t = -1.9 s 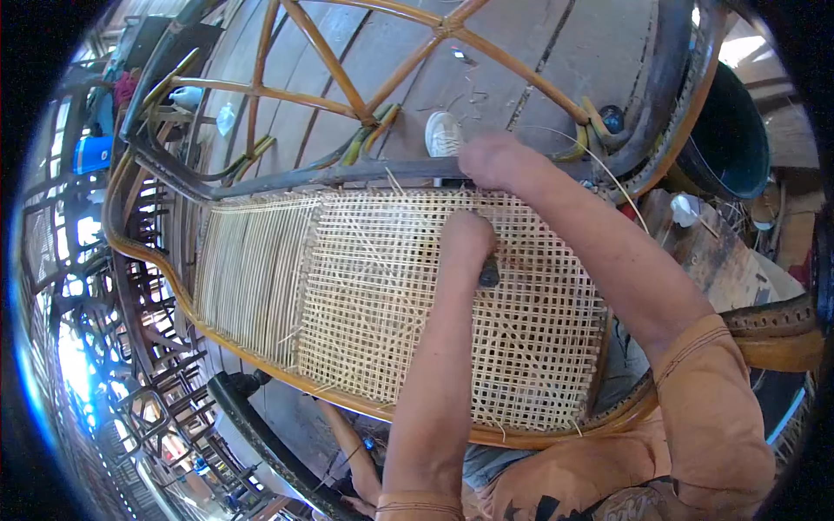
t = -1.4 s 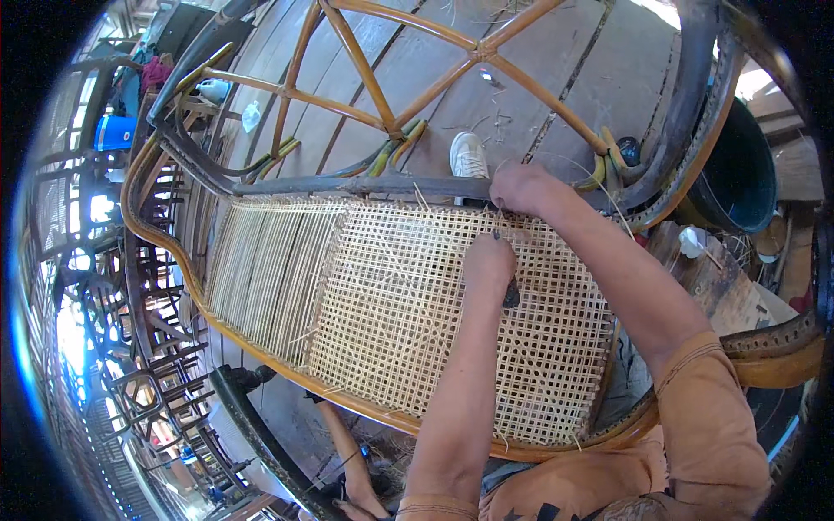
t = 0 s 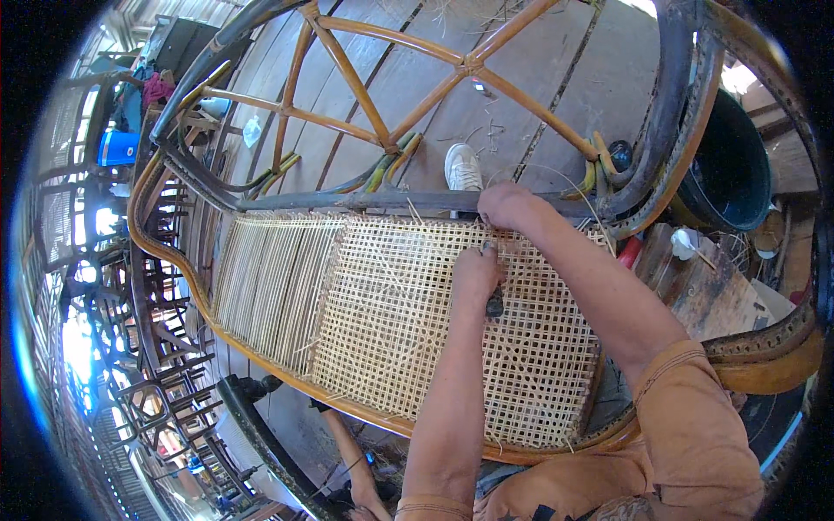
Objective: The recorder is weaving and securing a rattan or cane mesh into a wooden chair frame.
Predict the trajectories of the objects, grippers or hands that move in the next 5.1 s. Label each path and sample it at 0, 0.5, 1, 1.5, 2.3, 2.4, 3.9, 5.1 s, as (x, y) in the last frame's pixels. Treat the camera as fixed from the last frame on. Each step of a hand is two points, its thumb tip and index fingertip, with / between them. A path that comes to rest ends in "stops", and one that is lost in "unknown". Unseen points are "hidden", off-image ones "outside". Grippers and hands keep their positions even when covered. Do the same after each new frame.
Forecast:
black-handled knife: (493, 283) (467, 299) (460, 296) (462, 295) (462, 294) (462, 294) (415, 276) (512, 252)
long thin cane strand: (577, 189) (575, 184) (571, 175) (573, 176) (579, 180) (580, 180) (555, 197) (555, 197)
left hand: (492, 250)/(486, 266) (479, 271)/(477, 287) (464, 267)/(465, 286) (465, 266)/(468, 285) (464, 267)/(468, 284) (464, 267)/(467, 284) (395, 263)/(410, 257) (447, 254)/(444, 249)
right hand: (493, 220)/(490, 215) (493, 220)/(492, 216) (503, 224)/(500, 221) (503, 222)/(499, 218) (499, 226)/(498, 219) (499, 226)/(498, 219) (446, 267)/(451, 254) (497, 246)/(516, 258)

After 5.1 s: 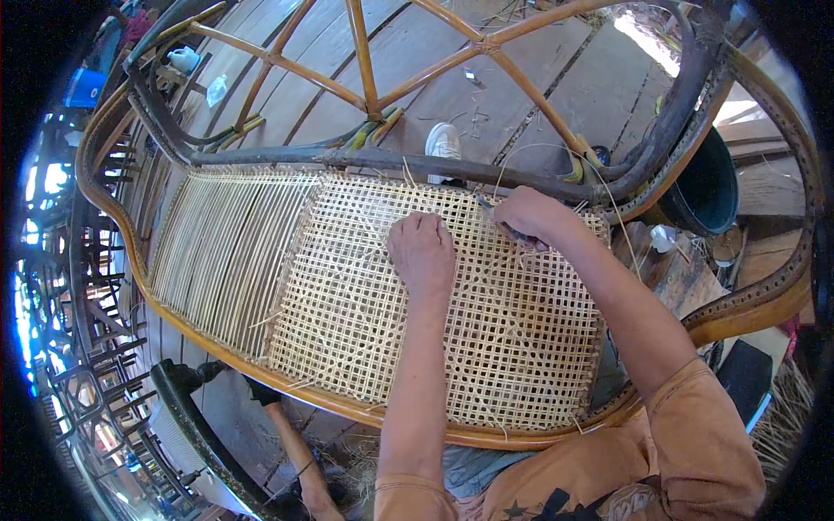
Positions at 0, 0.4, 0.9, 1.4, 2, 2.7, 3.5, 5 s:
black-handled knife: (511, 225) (505, 232) (499, 210) (504, 220) (524, 203) (529, 254) (497, 199) (478, 209)
short pale cane strand: hidden hidden hidden hidden hidden hidden (425, 228) (405, 222)
left hand: (440, 223)/(436, 217) (481, 190)/(473, 186) (405, 186)/(416, 186) (426, 197)/(426, 198) (445, 361)/(448, 349) (474, 455)/(464, 447) (453, 204)/(447, 200) (418, 186)/(419, 185)
right hand: (498, 217)/(514, 233) (501, 236)/(512, 243) (495, 211)/(505, 214) (506, 229)/(515, 223) (519, 214)/(517, 203) (523, 268)/(532, 265) (493, 201)/(496, 205) (482, 209)/(492, 212)

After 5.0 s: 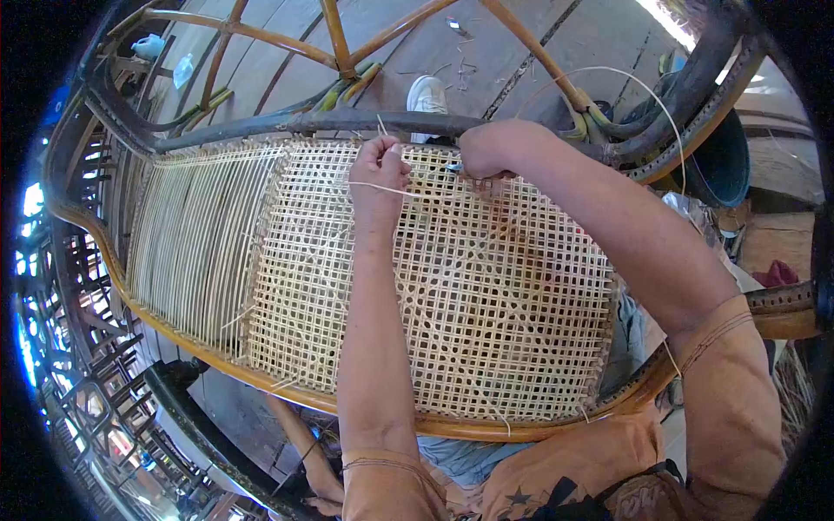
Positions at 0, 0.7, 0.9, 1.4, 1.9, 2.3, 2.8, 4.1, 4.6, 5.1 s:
short pale cane strand: (384, 189) (405, 179) (395, 162) (417, 146) (394, 191) (407, 194) (404, 186) (411, 146) (410, 125) (423, 170)
left hand: (397, 147)/(398, 145) (428, 161)/(427, 154) (426, 161)/(426, 155) (437, 159)/(432, 158) (432, 163)/(426, 164) (434, 163)/(430, 160) (432, 161)/(425, 160) (430, 170)/(414, 169) (434, 150)/(428, 153) (439, 149)/(429, 153)
right hand: (474, 170)/(486, 172) (474, 193)/(480, 190) (473, 192)/(477, 192) (473, 194)/(474, 193) (484, 180)/(486, 179) (475, 158)/(475, 157) (475, 163)/(474, 162) (472, 159)/(472, 159) (482, 162)/(481, 160) (495, 163)/(495, 155)

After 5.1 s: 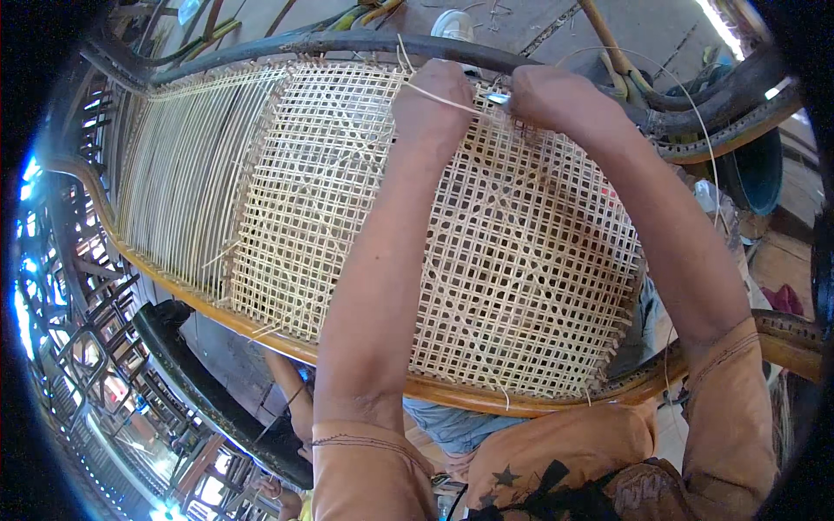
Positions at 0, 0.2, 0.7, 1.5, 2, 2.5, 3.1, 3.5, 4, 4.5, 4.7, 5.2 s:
black-handled knife: (508, 100) (521, 73) (479, 75) (487, 71) (492, 68) (498, 71) (561, 64) (403, 181) (432, 301) (405, 257) (369, 171) (294, 94)
long thin cane strand: (671, 74) (671, 74) (671, 74) (671, 74) (671, 74) (671, 74) (686, 116) (663, 105) (723, 119) hidden hidden (760, 136)
short pale cane strand: (446, 100) (446, 107) (451, 111) (442, 114) (455, 120) (455, 120) hidden hidden hidden hidden hidden hidden
left hand: (467, 80)/(454, 84) (468, 84)/(459, 85) (463, 90)/(461, 89) (466, 112)/(467, 97) (492, 134)/(465, 95) (493, 147)/(462, 105) (495, 220)/(468, 173) (498, 235)/(459, 201) (417, 263)/(431, 285) (413, 209)/(424, 185) (387, 115)/(398, 105) outside
right hand: (529, 105)/(529, 97) (524, 90)/(532, 86) (489, 93)/(496, 86) (509, 84)/(509, 80) (503, 79)/(504, 73) (500, 84)/(504, 76) (528, 36)/(530, 45) (412, 198)/(414, 185) (542, 88)/(534, 79) outside (440, 53)/(419, 43) outside

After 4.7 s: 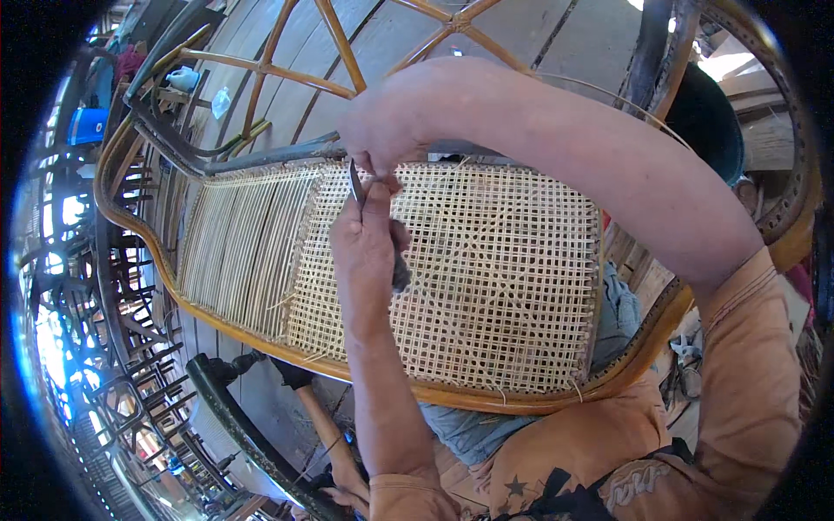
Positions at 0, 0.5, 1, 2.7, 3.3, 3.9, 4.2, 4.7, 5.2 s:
black-handled knife: (377, 228) (338, 192) hidden (445, 216) (453, 209) (462, 197) (464, 205) (457, 210) (459, 215)
long thin cane strand: (612, 95) (599, 121) (589, 140) (646, 111) stops
left hand: (381, 197)/(388, 191) (333, 114)/(364, 116) (421, 240)/(421, 241) (446, 209)/(445, 207) (458, 194)/(453, 213) (463, 194)/(457, 204) (470, 196)/(459, 213) (457, 204)/(458, 207) (473, 194)/(461, 208)
right hand: (404, 158)/(396, 151) (356, 90)/(353, 83) (443, 186)/(444, 182) (493, 150)/(491, 148) stops

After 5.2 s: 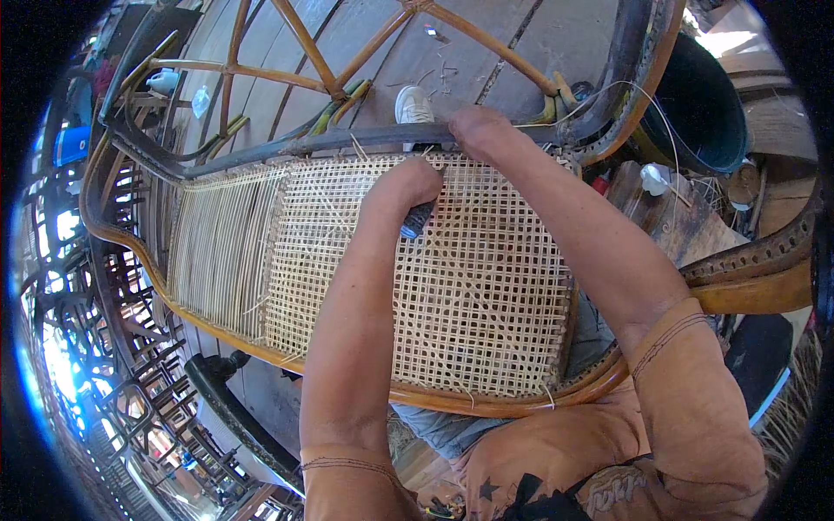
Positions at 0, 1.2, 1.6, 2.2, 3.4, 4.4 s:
black-handled knife: (422, 211) (422, 219) (419, 221) (419, 220) (416, 174) (401, 164)
long thin cane strand: (632, 85) (626, 94) (617, 94) (618, 95) (638, 101) (630, 94)
left hand: (436, 188)/(424, 203) (417, 197)/(424, 212) (415, 202)/(422, 217) (414, 201)/(423, 215) (417, 173)/(410, 177) (429, 165)/(430, 164)
right hand: (461, 135)/(460, 134) (468, 130)/(463, 126) (472, 126)/(471, 121) (469, 123)/(471, 117) (483, 153)/(482, 154) (483, 159)/(484, 160)

